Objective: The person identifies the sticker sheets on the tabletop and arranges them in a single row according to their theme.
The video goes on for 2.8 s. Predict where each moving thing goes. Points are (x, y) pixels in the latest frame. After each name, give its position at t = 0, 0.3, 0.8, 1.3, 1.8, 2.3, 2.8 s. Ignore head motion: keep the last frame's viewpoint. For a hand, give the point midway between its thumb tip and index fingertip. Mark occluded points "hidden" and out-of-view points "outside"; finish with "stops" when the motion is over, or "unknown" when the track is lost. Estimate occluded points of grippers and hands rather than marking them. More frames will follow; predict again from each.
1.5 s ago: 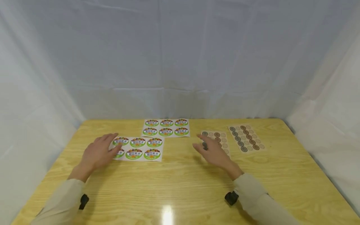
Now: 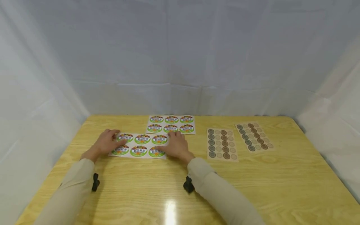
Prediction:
white sheet of colorful oval fruit stickers: (141, 146) (141, 145) (141, 145) (141, 145) (141, 145) (142, 147) (130, 155)
left hand: (121, 135) (121, 135) (122, 135) (121, 137) (122, 137) (118, 135) (106, 144)
right hand: (158, 140) (158, 141) (158, 141) (158, 141) (158, 141) (160, 137) (148, 146)

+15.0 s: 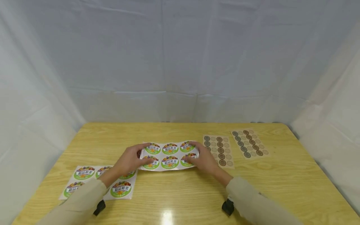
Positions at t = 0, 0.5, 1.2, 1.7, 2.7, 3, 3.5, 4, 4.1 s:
white sheet of colorful oval fruit stickers: (170, 156) (168, 171) (170, 177) stops
left hand: (149, 151) (146, 164) (145, 172) (144, 173) (144, 179) (144, 181) (149, 174) (165, 161) (168, 158)
right hand: (182, 148) (180, 163) (182, 170) (184, 172) (185, 176) (185, 176) (193, 167) (214, 148) (217, 146)

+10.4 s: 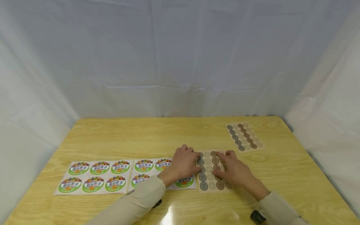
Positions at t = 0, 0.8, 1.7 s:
left hand: (197, 161) (196, 161) (215, 141)
right hand: (208, 160) (210, 161) (237, 132)

